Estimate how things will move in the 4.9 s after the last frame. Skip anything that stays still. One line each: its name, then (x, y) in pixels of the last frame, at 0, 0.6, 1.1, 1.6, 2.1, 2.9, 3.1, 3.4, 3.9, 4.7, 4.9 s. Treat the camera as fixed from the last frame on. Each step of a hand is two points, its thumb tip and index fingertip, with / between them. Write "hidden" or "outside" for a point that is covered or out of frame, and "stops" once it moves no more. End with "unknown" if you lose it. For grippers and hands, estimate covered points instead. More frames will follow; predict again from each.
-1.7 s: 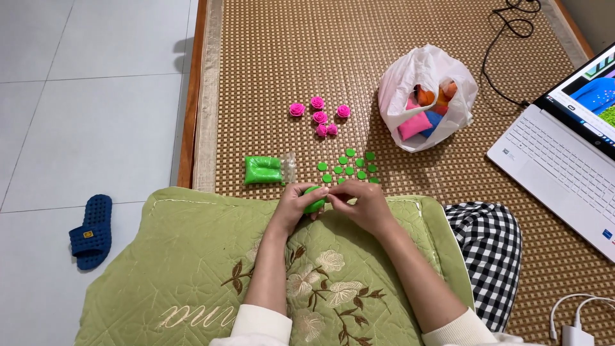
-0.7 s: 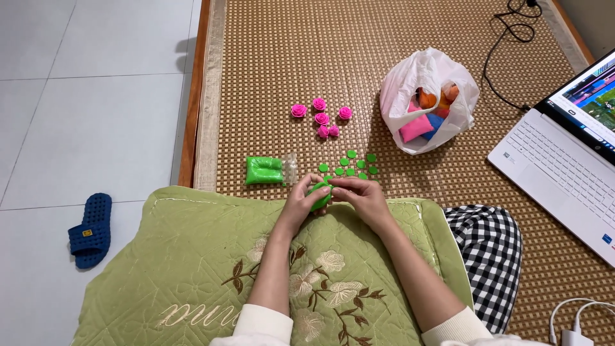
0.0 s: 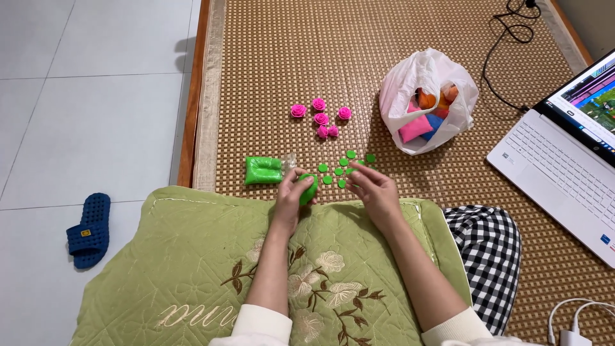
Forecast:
green clay lump: (307, 188) (306, 188) (304, 188) (298, 184) (310, 183) (321, 201) (318, 198) (308, 186) (302, 184) (311, 178) (309, 179)
left hand: (312, 178)/(313, 179) (310, 178)/(309, 178) (307, 176)/(305, 178) (297, 170)/(297, 172) (299, 165)/(308, 166) (335, 191)/(334, 189) (329, 188)/(328, 186) (306, 176)/(305, 172) (298, 168)/(301, 168) (268, 176)/(301, 161) (265, 176)/(300, 161)
right hand: (353, 175)/(351, 166) (347, 180)/(348, 175) (341, 187)/(336, 181) (340, 190)/(337, 181) (336, 185)/(336, 174) (337, 193)/(335, 186) (337, 191)/(337, 185) (340, 189)/(345, 179) (336, 190)/(339, 179) (307, 205)/(308, 204) (308, 212)/(310, 212)

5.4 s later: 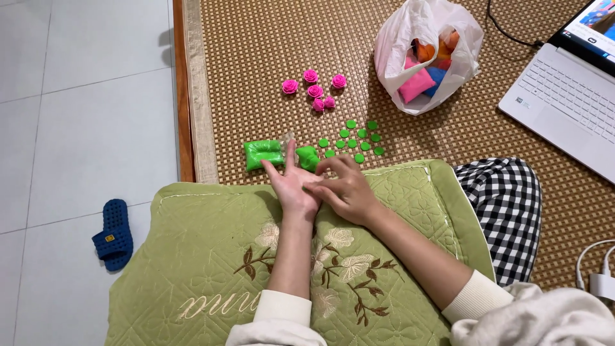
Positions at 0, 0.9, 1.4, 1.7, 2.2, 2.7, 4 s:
left hand: (259, 162)/(291, 140) (346, 167)/(339, 157) (345, 170)/(340, 163) (349, 172)/(342, 162) (342, 171)/(338, 166) stops
right hand: (314, 189)/(312, 191) (342, 162)/(341, 159) (343, 167)/(343, 158) (345, 158)/(345, 155) (345, 167)/(344, 160) (342, 168)/(342, 149) (344, 157)/(339, 143)

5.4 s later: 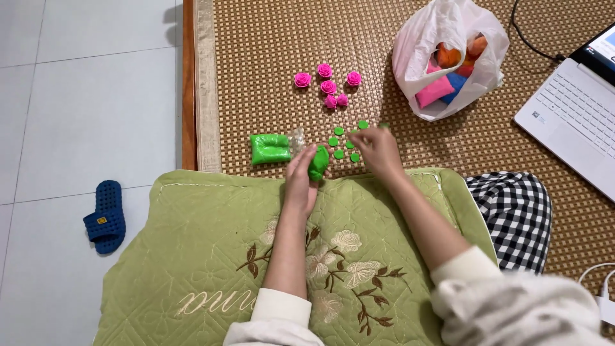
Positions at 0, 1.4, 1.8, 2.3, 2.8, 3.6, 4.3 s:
green clay lump: (318, 163) (336, 196) (332, 178) (328, 173) (325, 169) (291, 181) (305, 171)
left hand: (313, 148)/(321, 148) (351, 180)/(349, 179) (331, 156)/(340, 162) (312, 150)/(335, 153) (313, 153)/(323, 150) (265, 175)/(274, 167) (285, 160)/(295, 154)
right hand: (351, 140)/(348, 138) (350, 181)/(348, 177) (373, 157)/(368, 148) (361, 165)/(361, 169) (357, 163)/(356, 162) (294, 170)/(297, 168) (347, 170)/(347, 172)

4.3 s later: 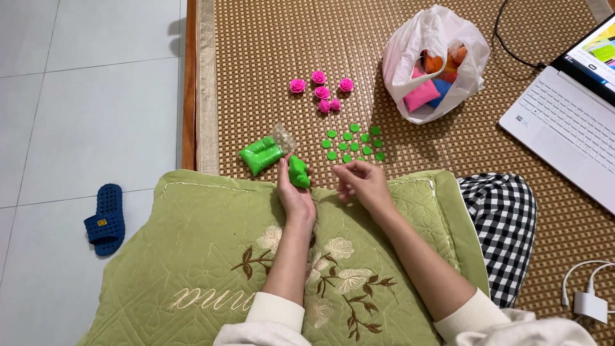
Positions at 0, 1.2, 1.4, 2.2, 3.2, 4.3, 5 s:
green clay lump: (298, 172) (322, 164) (323, 164) (315, 164) (313, 162) (313, 160) (325, 155)
small green clay disc: hidden hidden hidden hidden hidden (325, 178) (345, 164)
left hand: (278, 162)/(289, 156) (334, 165)/(337, 167) (338, 171)/(337, 168) (311, 160)/(309, 157) (280, 162)/(304, 153) (295, 152)/(312, 146) (345, 168)/(341, 161)
right hand: (337, 171)/(337, 173) (339, 176)/(341, 166) (341, 175)/(339, 163) (361, 157)/(361, 158) (308, 195)/(306, 190) (328, 179)/(327, 177) (346, 170)/(346, 162)

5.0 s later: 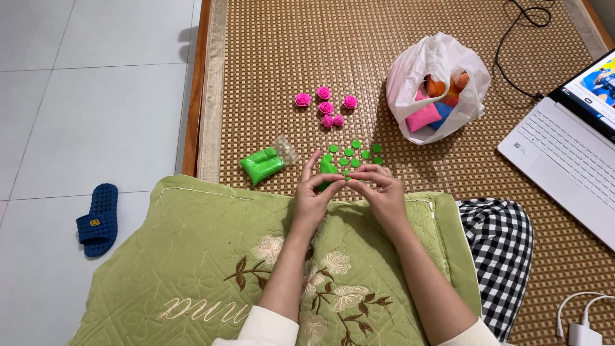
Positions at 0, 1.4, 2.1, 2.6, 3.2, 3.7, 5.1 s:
green clay lump: (328, 168) (328, 178) (327, 178) (326, 177) (323, 179) (311, 173) (324, 191)
small green clay disc: (347, 179) (345, 184) (346, 186) (347, 183) (346, 182) (390, 168) (389, 168)
left hand: (347, 182)/(343, 175) (353, 189)/(347, 187) (350, 193)/(347, 187) (353, 190)/(347, 186) (348, 191)/(344, 185) (323, 182)/(309, 154) (338, 172)/(341, 187)
right hand: (347, 184)/(348, 176) (350, 187)/(349, 180) (352, 187)/(351, 182) (350, 186)/(350, 178) (352, 184)/(351, 179) (397, 168)/(399, 166) (338, 178)/(337, 178)

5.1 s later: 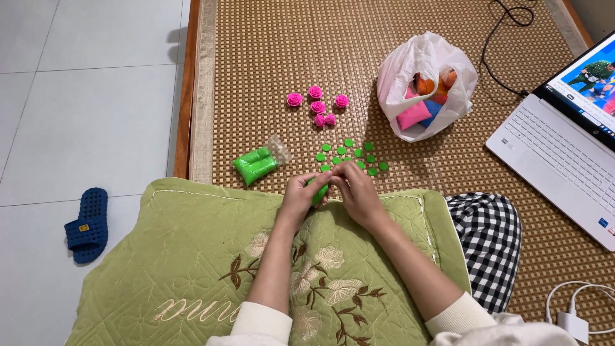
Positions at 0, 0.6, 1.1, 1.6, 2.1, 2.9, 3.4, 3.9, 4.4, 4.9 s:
green clay lump: (318, 190) (303, 183) (304, 182) (304, 179) (310, 171) (306, 172) (309, 172) (312, 176) (307, 171) (309, 170)
small green clay disc: hidden hidden hidden hidden hidden hidden (305, 201) (340, 174) stops
left hand: (331, 171)/(335, 186) (304, 162)/(313, 170) (303, 161)/(314, 169) (298, 160)/(309, 161) (269, 167)/(303, 161) (261, 176)/(298, 160) (265, 167)/(299, 147) (343, 182)/(337, 173) stops
right hand: (331, 177)/(330, 176) (334, 180)/(338, 174) (335, 181)/(338, 176) (339, 176)/(338, 175) (304, 199)/(304, 194) (305, 211)/(312, 210) (310, 203)/(309, 197) (340, 176)/(339, 176) stops

